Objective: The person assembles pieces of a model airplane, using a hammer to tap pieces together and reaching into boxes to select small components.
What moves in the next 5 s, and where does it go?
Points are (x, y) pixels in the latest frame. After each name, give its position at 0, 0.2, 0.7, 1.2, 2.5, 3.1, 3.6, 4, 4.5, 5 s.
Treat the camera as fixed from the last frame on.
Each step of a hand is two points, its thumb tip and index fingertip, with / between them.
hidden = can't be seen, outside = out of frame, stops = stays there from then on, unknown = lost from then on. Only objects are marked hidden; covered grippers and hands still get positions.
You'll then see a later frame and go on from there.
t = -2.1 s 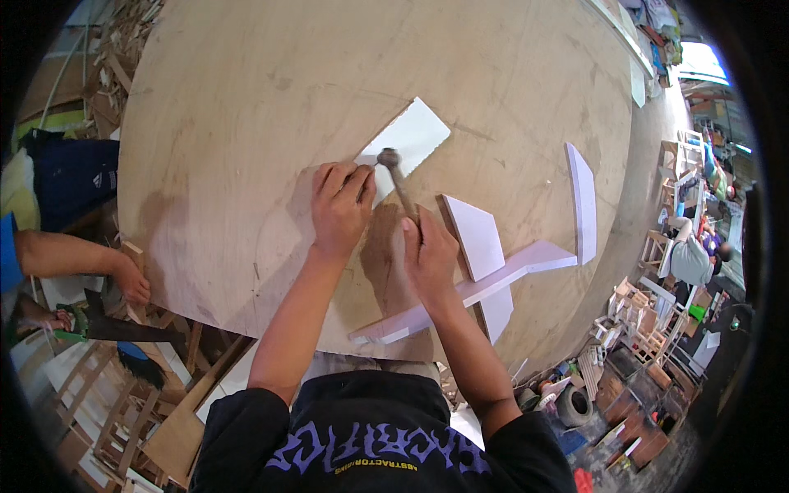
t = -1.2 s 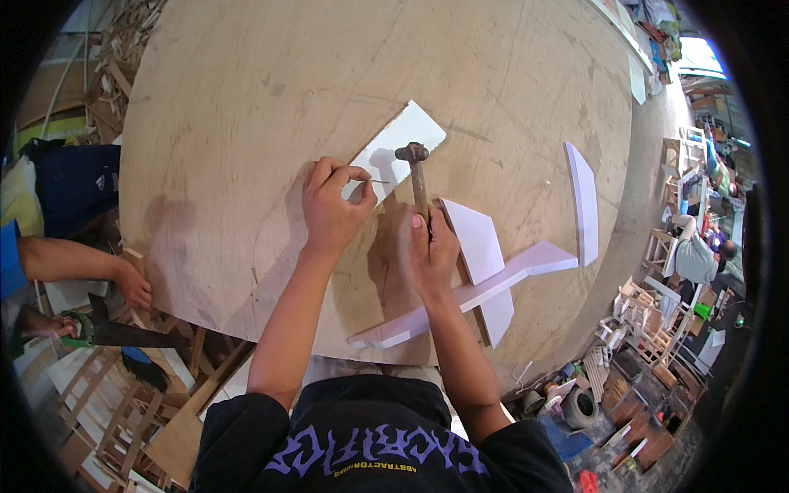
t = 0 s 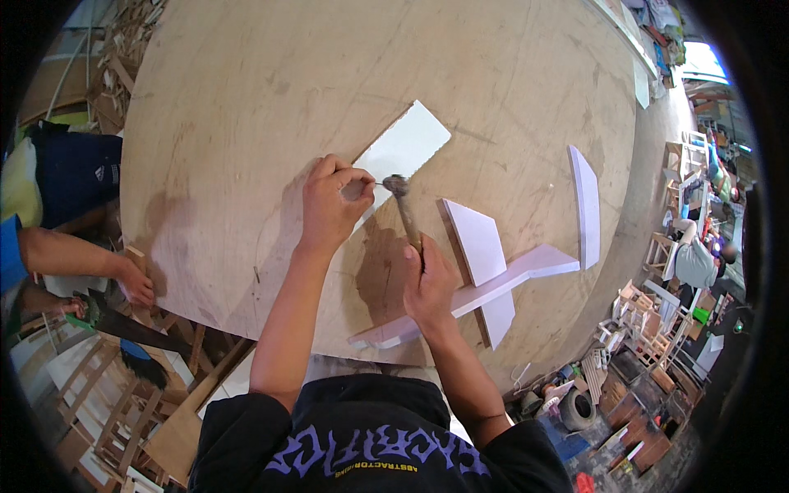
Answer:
hammer with wooden handle: (406, 214) (412, 219) (413, 215) (403, 202) (414, 201) (418, 200) (405, 198) (410, 199) (418, 196) (424, 185)
right hand: (407, 248)/(415, 233) (410, 251)/(418, 236) (410, 247)/(416, 233) (404, 236)/(413, 222) (412, 232)/(419, 221) (416, 230)/(420, 224) (410, 228)/(416, 223) (408, 230)/(413, 220) (415, 228)/(419, 219) (415, 222)/(419, 222)

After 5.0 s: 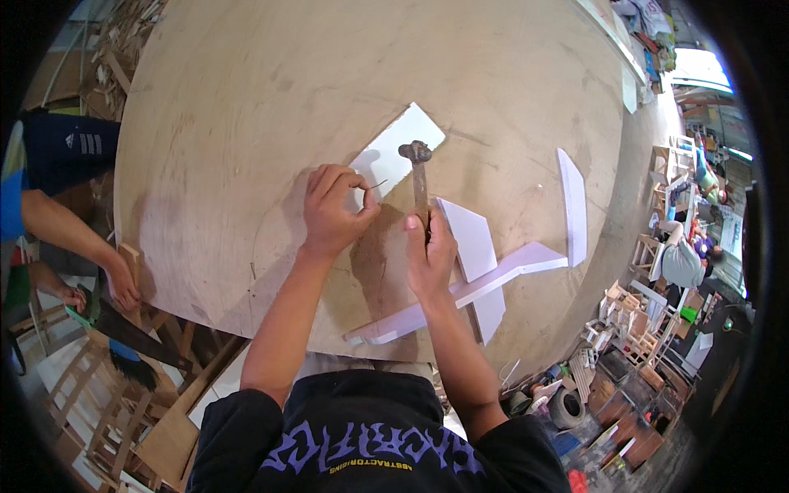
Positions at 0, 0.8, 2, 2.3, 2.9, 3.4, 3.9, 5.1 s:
hammer with wooden handle: (419, 184) (494, 315) (559, 318) (569, 297) (544, 292) (543, 281) (549, 278) (551, 288)
small metal nail: (377, 185) (447, 336) hidden hidden hidden hidden hidden hidden
lavender airplane fuselage with attached wing: (476, 288) (476, 288) (450, 268) (452, 272) (466, 261) (469, 259) (473, 266) (487, 281)
left hand: (365, 192)/(362, 187) (446, 340)/(446, 330) (500, 248)/(499, 233) (492, 252)/(492, 233) (434, 283)/(436, 271) (429, 288)/(426, 274) (485, 268)/(485, 247) (517, 252)/(522, 247)
right hand: (410, 219)/(413, 219) (448, 340)/(463, 337) (532, 335)/(541, 332) (542, 320)/(552, 315) (522, 313)/(530, 308) (521, 302)/(527, 298) (533, 299)/(534, 297) (535, 310)/(531, 311)

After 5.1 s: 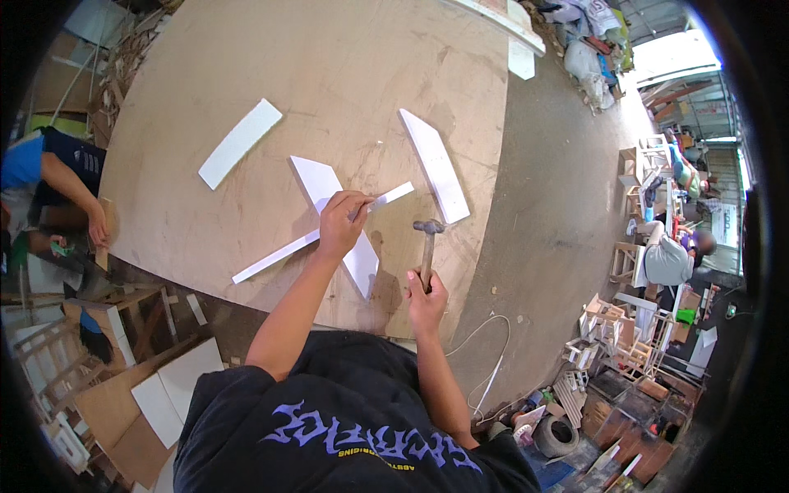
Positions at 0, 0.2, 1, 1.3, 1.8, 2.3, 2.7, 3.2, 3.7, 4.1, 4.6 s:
hammer with wooden handle: (428, 250) (426, 261) (434, 254) (426, 241) (404, 224) (405, 224) (406, 227) (408, 229) (412, 225) (406, 225) (399, 228)
right hand: (410, 275)/(409, 277) (410, 283)/(411, 286) (418, 274)/(420, 276) (418, 267)/(420, 259) (409, 251)/(413, 225) (407, 250)/(412, 223) (410, 254)/(417, 227) (408, 252)/(413, 226) (409, 252)/(417, 224) (406, 253)/(411, 227) (403, 254)/(404, 229)

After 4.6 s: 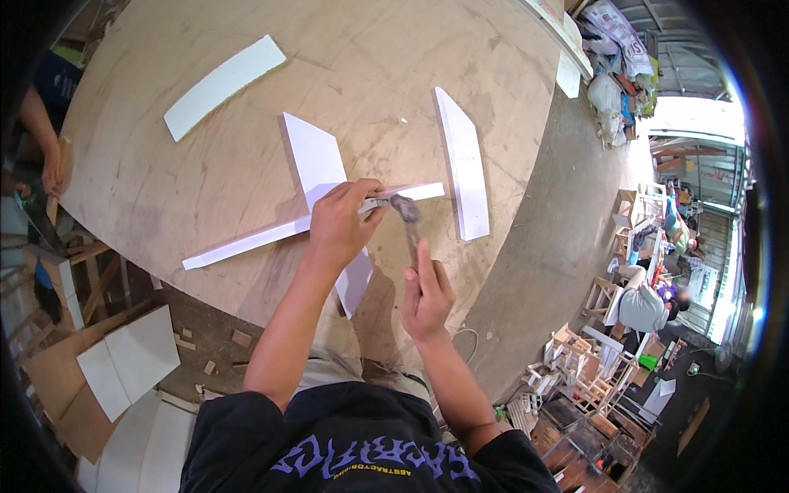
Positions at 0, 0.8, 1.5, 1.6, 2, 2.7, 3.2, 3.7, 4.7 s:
hammer with wooden handle: (411, 232) (414, 226) (407, 225) (397, 225) (400, 227) (397, 225) (425, 288) (400, 273) (402, 285)
lavender airplane fuselage with attached wing: (323, 221) (326, 218) (327, 218) (328, 219) (327, 218) (326, 216) (327, 203) (320, 179) (321, 190)
left hand: (380, 208)/(379, 188) (383, 208)/(379, 188) (383, 208)/(380, 184) (383, 209)/(380, 184) (381, 217)/(378, 180) (375, 214)/(373, 177) (319, 225)/(314, 200) (276, 214)/(270, 193) (200, 174)/(189, 147)
right hand: (408, 266)/(419, 236) (411, 264)/(421, 232) (413, 266)/(417, 234) (412, 267)/(416, 236) (413, 264)/(412, 230) (406, 266)/(406, 232) (410, 306)/(431, 285) (390, 289)/(412, 274) (423, 240)/(428, 219)

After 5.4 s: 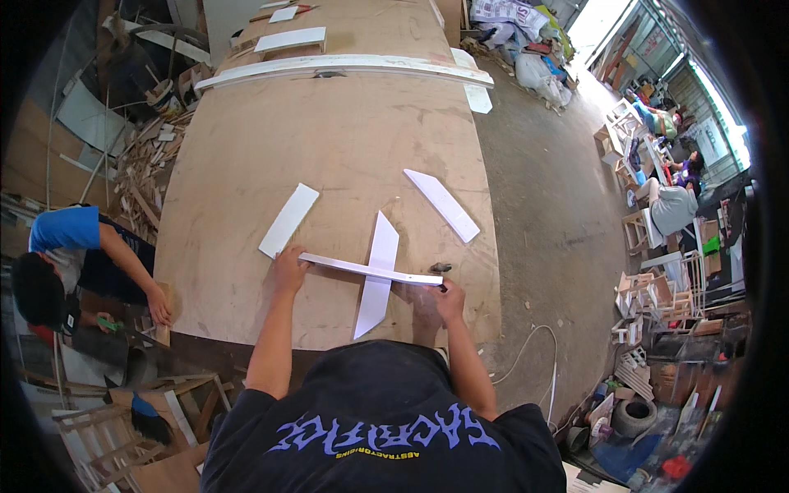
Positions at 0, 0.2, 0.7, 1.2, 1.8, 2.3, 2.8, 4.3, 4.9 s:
lavender trapezoid wing piece: (444, 205) (444, 205) (441, 203) (418, 199) (343, 213) (347, 222) (346, 219) (335, 215) (336, 218)
left hand: (308, 266)/(303, 251) (306, 267)/(298, 247) (371, 329)/(358, 314) (340, 316)/(329, 308) (323, 276)/(313, 258) (320, 278)/(312, 261) (321, 275)/(313, 257) (328, 270)/(331, 272) (344, 280)/(337, 273)
right hand: (426, 287)/(433, 279) (428, 290)/(430, 279) (457, 235)/(472, 218) (423, 233)/(423, 231) (340, 236)/(354, 224) (344, 249)/(357, 243) (345, 246)/(365, 223) (343, 246)/(338, 223) (402, 296)/(400, 282)

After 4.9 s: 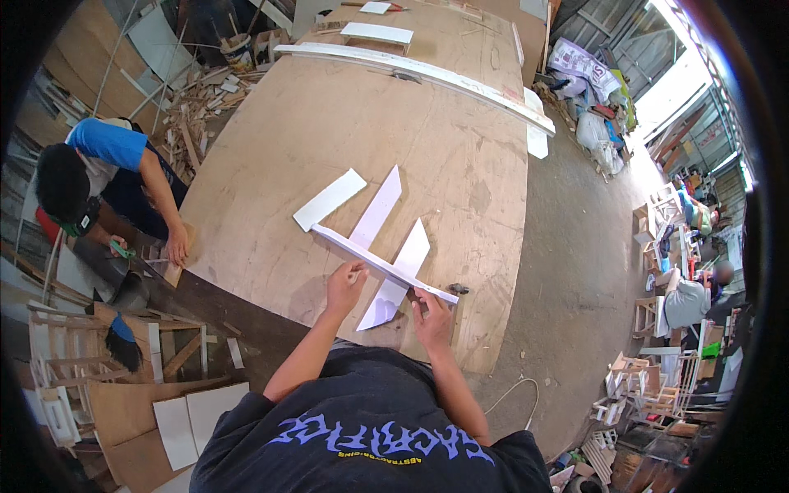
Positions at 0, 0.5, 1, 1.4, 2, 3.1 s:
lavender trapezoid wing piece: (376, 211) (387, 204) (386, 191) (377, 260) (348, 286) (347, 289)
left hand: (365, 272)/(361, 263) (381, 246)/(370, 226) (379, 224)/(363, 202) (369, 315)/(351, 286) (352, 322)/(343, 307) (431, 329)/(431, 320)
right hand: (416, 303)/(419, 289) (409, 317)/(409, 305) (419, 307)/(420, 297) (379, 300)/(389, 277) (354, 298)/(361, 279) (450, 325)/(451, 316)

